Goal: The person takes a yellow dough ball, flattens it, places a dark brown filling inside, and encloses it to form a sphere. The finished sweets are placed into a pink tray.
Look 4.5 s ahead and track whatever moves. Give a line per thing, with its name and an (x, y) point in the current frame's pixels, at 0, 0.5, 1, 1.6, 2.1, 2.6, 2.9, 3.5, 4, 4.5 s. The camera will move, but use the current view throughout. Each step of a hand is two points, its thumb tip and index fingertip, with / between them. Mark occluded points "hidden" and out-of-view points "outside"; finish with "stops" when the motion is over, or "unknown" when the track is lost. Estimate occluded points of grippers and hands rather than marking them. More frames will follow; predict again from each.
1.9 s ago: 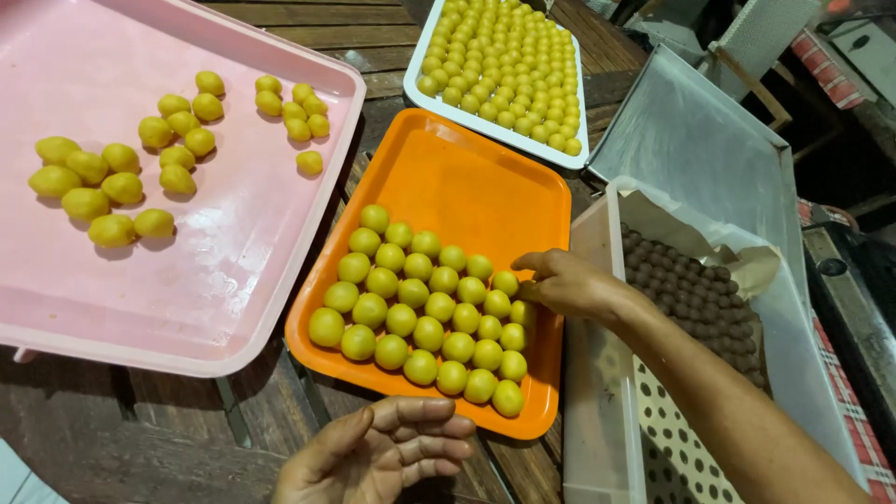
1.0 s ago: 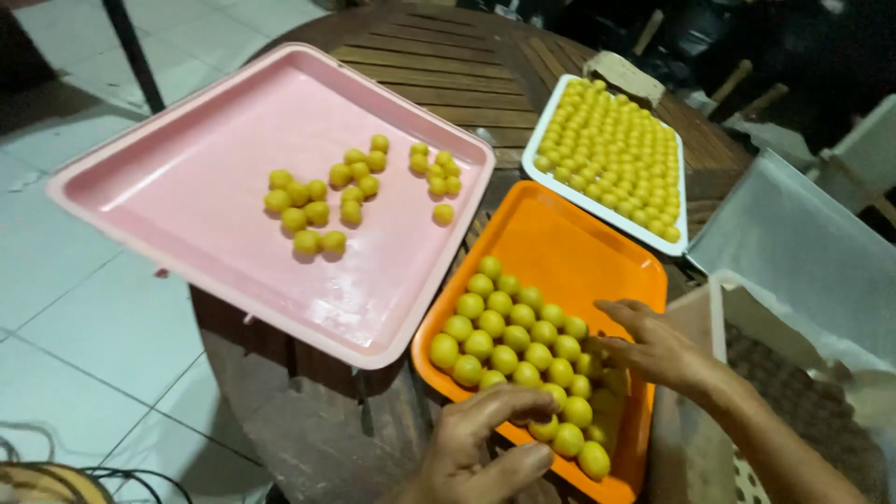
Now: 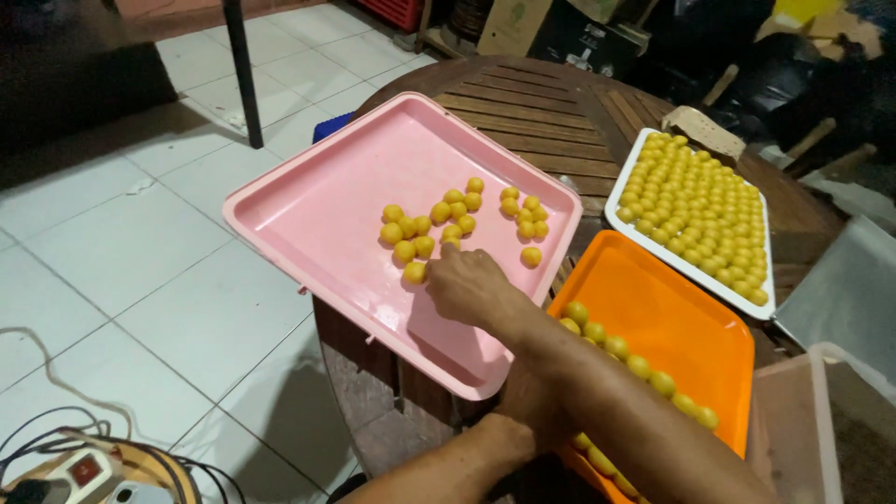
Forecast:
yellow dough ball: (492, 349) (550, 434) outside outside outside outside outside outside outside outside
left hand: (576, 389)/(576, 353) (537, 356)/(573, 368) outside outside outside outside outside outside outside outside
right hand: (441, 282)/(447, 293) (626, 433)/(640, 402) outside outside outside outside outside outside outside outside

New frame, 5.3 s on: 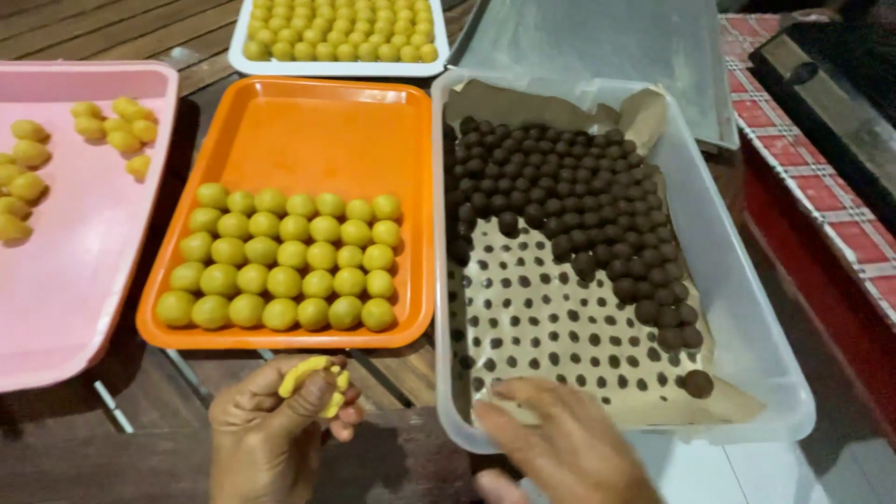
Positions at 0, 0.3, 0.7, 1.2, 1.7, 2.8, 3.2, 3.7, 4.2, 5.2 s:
yellow dough ball: (314, 384) (312, 333) (236, 362) (259, 362) (359, 334) (270, 420) (267, 436) (222, 435) (256, 430) (287, 472)
dark brown filling ball: (697, 384) (697, 384) (684, 383) (615, 382) hidden (248, 475) (252, 479) (254, 455) (255, 436) (282, 480)
left hand: (328, 381)/(338, 365) (307, 342)/(324, 318) (248, 332)/(274, 355) (264, 348)/(286, 335) (380, 343)/(375, 324) (259, 447)/(300, 390) (281, 449)/(297, 416) (242, 450)/(280, 417) (250, 430)/(282, 394) (273, 475)/(331, 428)
right hand: (479, 476)/(483, 403) (760, 345)/(726, 321) (684, 383)/(709, 401) (639, 377)/(638, 373) (636, 341)/(641, 320) (249, 491)/(253, 437) (252, 495)/(258, 438) (252, 487)/(224, 426) (271, 469)/(267, 392) (307, 489)/(281, 398)

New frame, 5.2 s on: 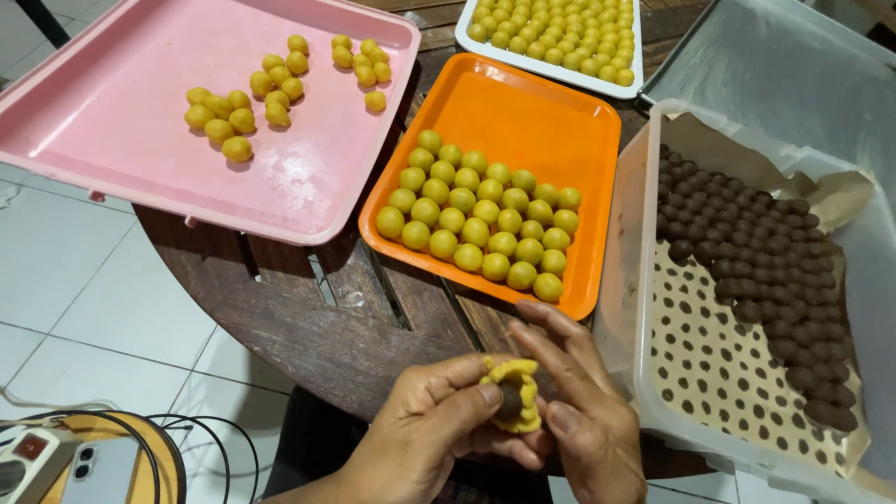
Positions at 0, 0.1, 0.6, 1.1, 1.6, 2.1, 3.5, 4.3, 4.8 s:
yellow dough ball: (512, 393) (517, 403) (519, 424) (516, 404) (505, 364) (517, 372) (520, 402) (519, 380) (506, 361)
dark brown filling ball: (508, 398) (511, 411) (512, 426) (508, 410) (496, 370) (518, 389) hidden (517, 389) (502, 369)
left hand: (502, 391)/(539, 373) (510, 403)/(544, 394) (511, 413)/(548, 408) (499, 392)/(541, 373) (472, 357)/(511, 326) (490, 372)/(521, 344) (508, 403)/(537, 386) (500, 376)/(518, 343) (492, 355)/(507, 326)
right hand: (559, 410)/(512, 332) (555, 418)/(499, 341) (562, 428)/(500, 386) (554, 443)/(519, 352) (537, 407)/(552, 325) (521, 397)/(539, 336) (514, 423)/(502, 368) (521, 399)/(529, 336) (535, 398)/(557, 326)

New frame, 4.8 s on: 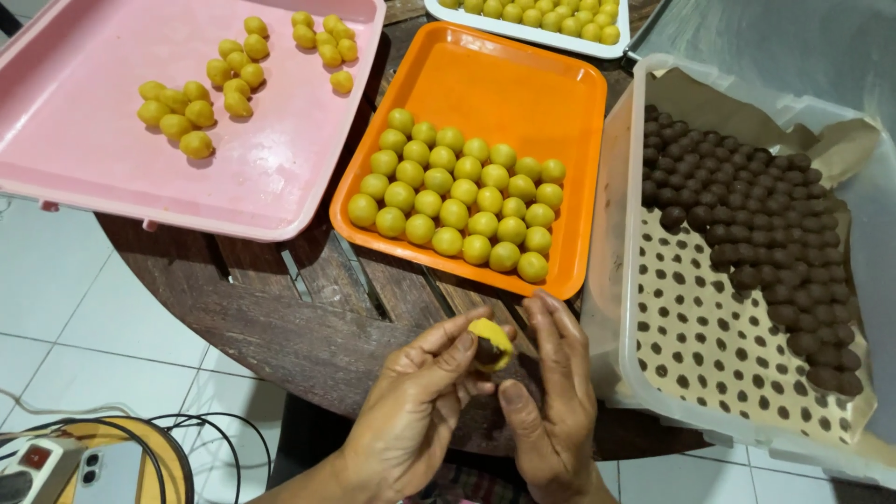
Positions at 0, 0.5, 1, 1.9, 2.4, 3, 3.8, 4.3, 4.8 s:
yellow dough ball: (490, 343) (500, 357) (504, 359) (508, 377) (538, 355) (536, 361) (478, 320) (490, 353) (486, 363)
dark brown filling ball: (486, 351) (500, 359) (504, 362) (527, 353) (542, 347) (534, 353) (476, 318) (490, 349) (490, 358)
left hand: (473, 339)/(491, 307) (487, 356)/(498, 319) (498, 365)/(499, 346) (500, 357)/(511, 342) (459, 320)/(531, 331) (471, 337)/(533, 336) (420, 333)/(465, 300) (462, 350)/(493, 322) (481, 399)/(493, 329)
right hand: (517, 382)/(539, 304) (510, 381)/(524, 316) (520, 382)/(522, 321) (521, 376)/(514, 340) (538, 397)/(547, 318) (540, 405)/(556, 333) (484, 380)/(482, 364) (497, 360)/(490, 343) (501, 373)/(498, 342)

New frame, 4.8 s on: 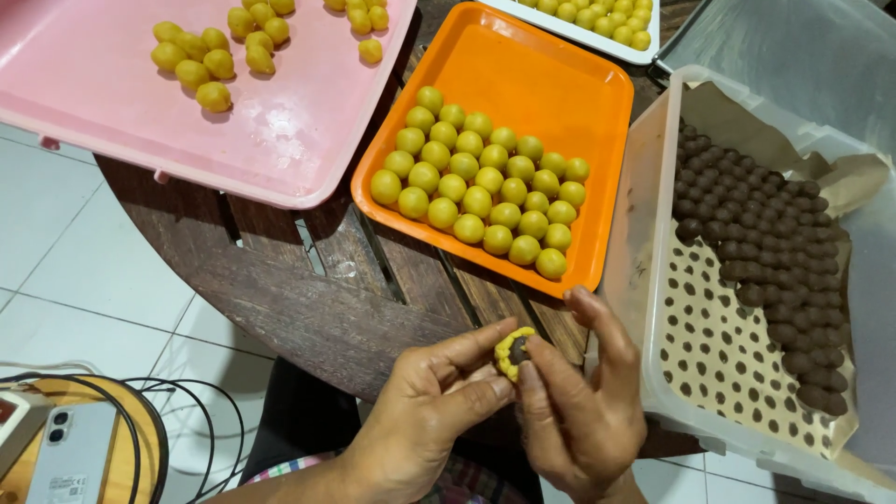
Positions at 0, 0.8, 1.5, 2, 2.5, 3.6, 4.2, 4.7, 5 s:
yellow dough ball: (515, 354) (513, 370) (513, 364) (528, 385) (503, 360) (505, 373) stops
dark brown filling ball: (519, 350) (519, 370) (523, 367) (535, 381) (507, 356) (505, 376) (499, 382) (508, 376) (504, 382)
left hand: (507, 390)/(517, 321) (512, 373)/(522, 339) (507, 383)/(528, 331) (502, 388)/(521, 348) (497, 381)/(510, 320) (503, 373)/(518, 331) (497, 376)/(513, 332) (499, 377)/(500, 340) (504, 386)/(498, 351)
right hand: (533, 366)/(535, 335) (542, 395)/(536, 340) (521, 385)/(529, 345) (541, 405)/(539, 341) (536, 396)/(538, 328) (527, 391)/(526, 325) (526, 408)/(535, 328) (526, 392)/(525, 341) (518, 401)/(526, 350)

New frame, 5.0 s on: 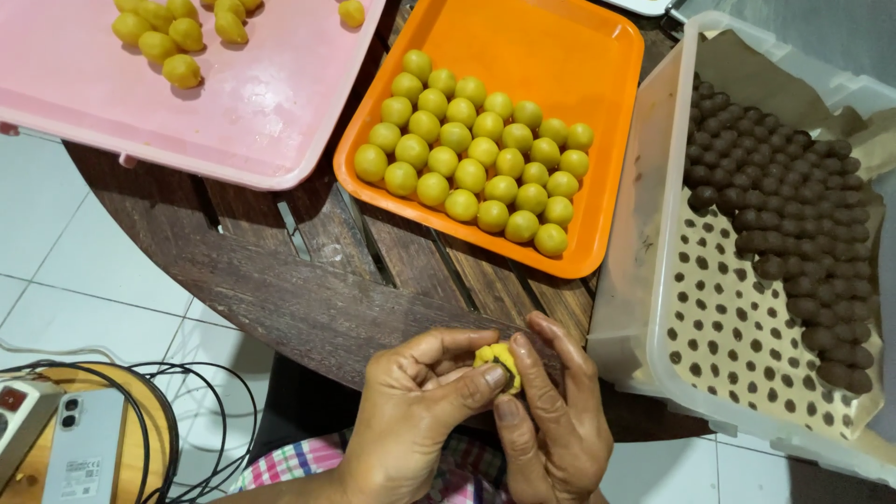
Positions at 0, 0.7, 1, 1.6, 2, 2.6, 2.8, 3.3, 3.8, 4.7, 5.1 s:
yellow dough ball: (497, 367) (513, 380) (503, 387) (507, 361) (508, 369) (503, 365) (503, 367) (507, 375) (511, 400) (494, 375) (500, 375)
left hand: (500, 377)/(495, 339) (502, 391)/(507, 346) (501, 398)/(510, 353) (487, 369)/(521, 335) (490, 377)/(521, 349) (489, 364)/(515, 365) (488, 367)/(520, 366) (490, 373)/(524, 370) (505, 417)/(532, 368) (493, 403)/(507, 324) (496, 399)/(513, 330)
right hand: (513, 395)/(521, 341) (542, 395)/(529, 341) (528, 403)/(521, 354) (536, 393)/(543, 359) (521, 394)/(533, 365) (518, 397)/(530, 364) (520, 396)/(530, 365) (531, 393)/(536, 371) (566, 394)/(558, 376) (503, 402)/(508, 360) (524, 407)/(539, 349)

